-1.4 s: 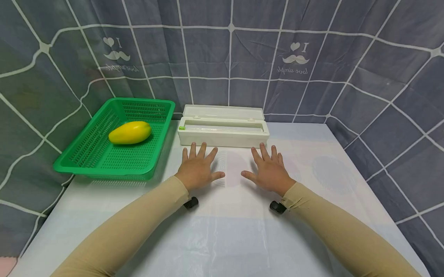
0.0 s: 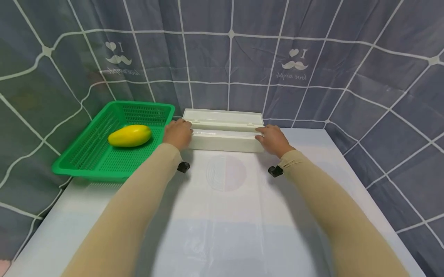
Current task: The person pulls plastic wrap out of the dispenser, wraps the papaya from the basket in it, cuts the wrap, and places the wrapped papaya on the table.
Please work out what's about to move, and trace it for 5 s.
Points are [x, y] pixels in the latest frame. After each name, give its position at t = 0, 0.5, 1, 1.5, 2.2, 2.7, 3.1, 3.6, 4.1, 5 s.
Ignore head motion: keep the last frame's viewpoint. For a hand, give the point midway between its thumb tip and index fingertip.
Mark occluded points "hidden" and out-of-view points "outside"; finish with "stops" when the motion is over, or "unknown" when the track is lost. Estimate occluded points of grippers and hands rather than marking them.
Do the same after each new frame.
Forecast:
clear plastic wrap sheet: [223, 134] [224, 134] [224, 133] [224, 133] [225, 133] [224, 133] [225, 132] [225, 130] [225, 128] [225, 125]
left hand: [189, 129] [189, 131] [189, 131] [188, 130] [188, 128] [188, 128] [188, 127] [185, 123] [185, 121] [184, 114]
right hand: [254, 134] [252, 136] [254, 135] [254, 135] [257, 133] [255, 135] [255, 134] [258, 131] [260, 128] [265, 122]

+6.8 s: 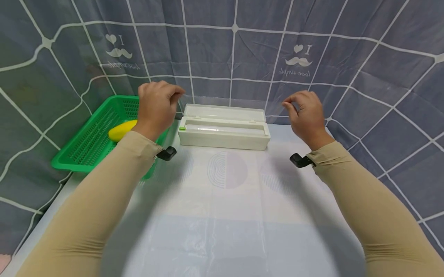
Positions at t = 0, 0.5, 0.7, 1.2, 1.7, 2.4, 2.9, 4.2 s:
clear plastic wrap sheet: [230, 115] [229, 112] [230, 111] [232, 110] [232, 111] [230, 124] [229, 143] [227, 171]
left hand: [179, 92] [176, 88] [176, 86] [175, 84] [172, 88] [167, 107] [174, 143] [185, 187]
right hand: [283, 102] [287, 98] [289, 97] [294, 96] [298, 100] [299, 123] [295, 155] [272, 210]

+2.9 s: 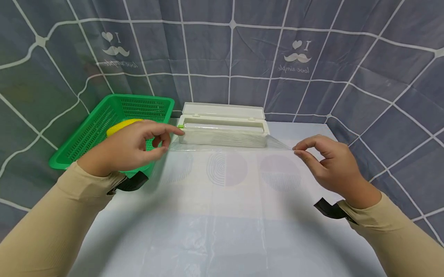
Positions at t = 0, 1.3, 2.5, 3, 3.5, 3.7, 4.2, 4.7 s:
clear plastic wrap sheet: [228, 141] [226, 169] [224, 171] stops
left hand: [171, 141] [184, 186] [183, 198] stops
right hand: [294, 153] [272, 208] [266, 220] [270, 218] [264, 194] [262, 196] [259, 195] [259, 194]

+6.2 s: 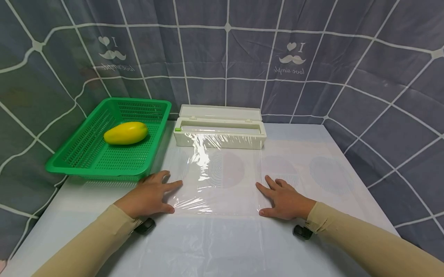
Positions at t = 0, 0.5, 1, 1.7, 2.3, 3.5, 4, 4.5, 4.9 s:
left hand: [176, 197] [174, 199] [172, 200] [170, 202] [172, 198] [123, 128] [124, 133] [124, 133] [124, 127]

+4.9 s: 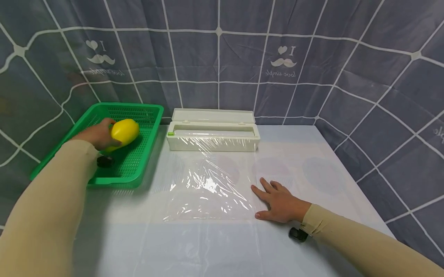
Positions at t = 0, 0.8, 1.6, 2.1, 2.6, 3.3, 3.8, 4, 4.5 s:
yellow papaya: [121, 133] [142, 116] [198, 150] [215, 167] [221, 177] stops
left hand: [114, 133] [135, 117] [191, 153] [210, 168] [215, 176] stops

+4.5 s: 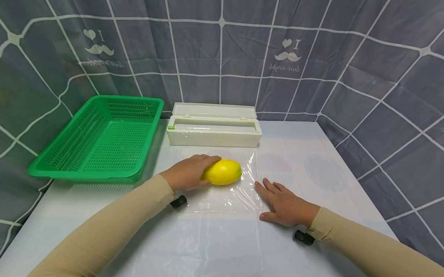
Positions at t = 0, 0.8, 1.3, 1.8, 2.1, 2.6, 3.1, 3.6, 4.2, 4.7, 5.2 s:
yellow papaya: [221, 172] [219, 172] [217, 172] [217, 172] [217, 172] [217, 172] [217, 172] [217, 172] [217, 172] [216, 168] [216, 164]
clear plastic wrap sheet: [214, 175] [214, 175] [214, 175] [214, 175] [214, 175] [214, 174] [214, 172] [214, 167] [215, 160] [216, 156] [216, 154]
left hand: [214, 171] [210, 171] [204, 170] [178, 200] [169, 217] [168, 212] [166, 205] [171, 198] [173, 179] [177, 160] [177, 156]
right hand: [256, 200] [253, 200] [256, 211] [258, 213] [258, 213] [258, 211] [259, 209] [260, 202] [261, 185] [258, 167] [256, 162]

